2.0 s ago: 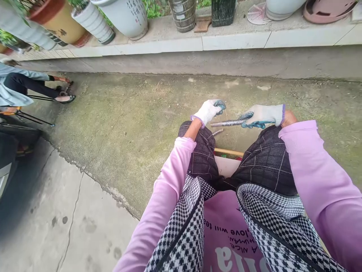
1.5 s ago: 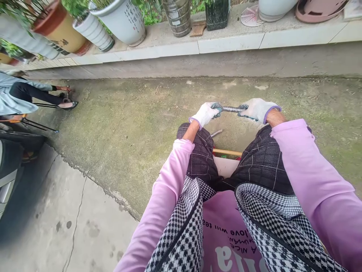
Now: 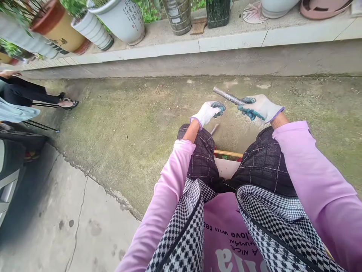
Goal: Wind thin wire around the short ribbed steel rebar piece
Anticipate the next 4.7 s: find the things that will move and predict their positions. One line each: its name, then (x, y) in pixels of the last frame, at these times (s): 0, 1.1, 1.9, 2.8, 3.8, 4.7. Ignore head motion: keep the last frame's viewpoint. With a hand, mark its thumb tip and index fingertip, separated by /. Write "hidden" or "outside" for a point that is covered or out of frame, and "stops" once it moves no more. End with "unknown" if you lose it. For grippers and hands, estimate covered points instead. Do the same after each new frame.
short ribbed steel rebar piece wound with wire: (235, 100) (224, 107) (216, 113) (210, 107) (211, 104) (207, 100)
left hand: (224, 111)/(224, 109) (233, 106)/(228, 107) (210, 118)/(212, 116) (209, 113)/(209, 112) (215, 109)/(215, 106) (211, 104)/(210, 103)
right hand: (233, 109)/(236, 108) (221, 110)/(223, 106) (227, 113)/(226, 116) (223, 116)/(223, 121) (228, 110)/(228, 115) (227, 113)/(225, 115)

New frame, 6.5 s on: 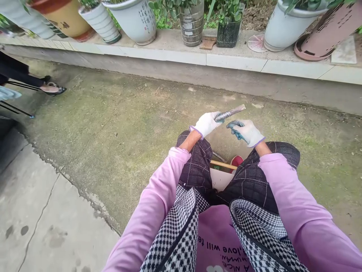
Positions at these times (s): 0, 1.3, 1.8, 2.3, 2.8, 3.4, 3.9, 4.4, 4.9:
short ribbed steel rebar piece wound with wire: hidden (207, 115) (224, 128) (215, 120) (219, 131) (221, 114) (213, 119) (219, 131) (219, 120)
right hand: (227, 127)/(227, 129) (219, 131)/(219, 135) (235, 124)/(235, 126) (221, 131)/(220, 134) (234, 127)/(233, 129) (226, 127)/(226, 129) (222, 134)/(222, 137) (234, 125)/(234, 125) (221, 132)/(223, 132)

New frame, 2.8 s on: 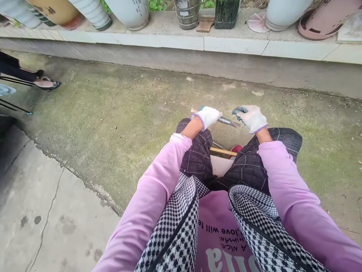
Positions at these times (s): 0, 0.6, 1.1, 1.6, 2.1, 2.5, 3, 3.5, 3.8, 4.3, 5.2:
short ribbed steel rebar piece wound with wire: (218, 119) (220, 101) (212, 107) (218, 119) (218, 107) (214, 116) (221, 119) (214, 105) (213, 115) (219, 116) (215, 110)
left hand: (213, 116)/(217, 118) (215, 105)/(217, 101) (206, 108)/(209, 109) (213, 117)/(216, 118) (214, 109)/(216, 108) (208, 116)/(209, 117) (216, 118)/(221, 118) (209, 107)/(211, 107) (208, 115)/(209, 116) (214, 115)/(219, 115) (210, 110)/(213, 110)
right hand: (233, 114)/(232, 116) (225, 114)/(225, 116) (221, 121)/(221, 125) (233, 112)/(233, 112) (220, 119)/(222, 120) (223, 120)/(223, 121) (230, 113)/(232, 114) (219, 118)/(222, 119) (225, 118)/(226, 118) (229, 109)/(234, 111) (221, 120)/(223, 120)

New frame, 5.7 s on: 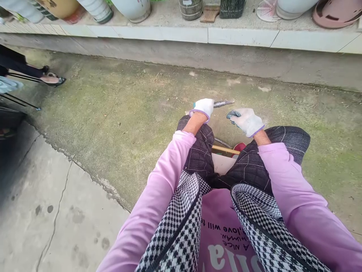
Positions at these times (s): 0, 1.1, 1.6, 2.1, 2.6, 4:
short ribbed steel rebar piece wound with wire: (214, 105) (219, 105) (221, 117) (224, 105) (221, 113) (205, 90)
left hand: (209, 105)/(211, 107) (215, 107)/(217, 107) (216, 116)/(220, 117) (218, 107)/(222, 105) (214, 112)/(217, 113) (216, 82)/(213, 80)
right hand: (229, 116)/(231, 120) (223, 120)/(227, 120) (236, 108)/(239, 109) (227, 114)/(229, 115) (228, 118)/(230, 118) (234, 105)/(235, 104)

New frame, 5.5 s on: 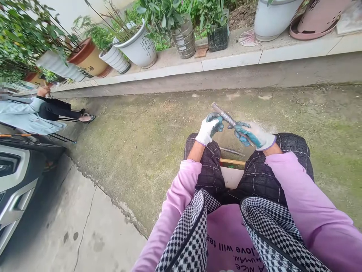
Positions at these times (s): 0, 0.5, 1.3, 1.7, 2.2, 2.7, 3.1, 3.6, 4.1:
short ribbed steel rebar piece wound with wire: (232, 123) (229, 123) (232, 125) (242, 114) (241, 140) (244, 117) (240, 138) (241, 140) (240, 116)
left hand: (227, 116)/(220, 115) (227, 117)/(222, 119) (231, 122)/(226, 123) (230, 124)/(229, 125) (227, 130)/(228, 130) (236, 129)/(237, 130) (232, 128)/(230, 127) (227, 128)/(227, 128) (227, 124)/(228, 123)
right hand: (229, 128)/(228, 129) (230, 132)/(230, 129) (234, 134)/(234, 130) (240, 128)/(235, 125) (244, 145)/(246, 146) (239, 127)/(240, 125) (243, 149)/(239, 144) (243, 144)/(246, 145) (238, 126)/(241, 124)

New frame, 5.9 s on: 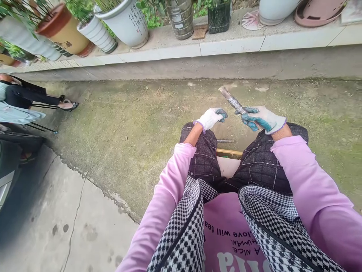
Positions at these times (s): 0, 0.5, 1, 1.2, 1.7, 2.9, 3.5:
short ribbed steel rebar piece wound with wire: (239, 107) (236, 127) (236, 123) (239, 114) (240, 116) (238, 114) (230, 110)
left hand: (223, 118)/(226, 117) (221, 115)/(221, 115) (224, 119)/(225, 119) (226, 120)/(229, 117) (224, 117)/(224, 116) (225, 122)/(227, 119) (228, 104)/(222, 107)
right hand: (235, 120)/(234, 115) (238, 136)/(235, 133) (237, 129)/(239, 127) (237, 122)/(238, 120) (241, 128)/(235, 123) (231, 122)/(238, 121) (232, 118)/(231, 110)

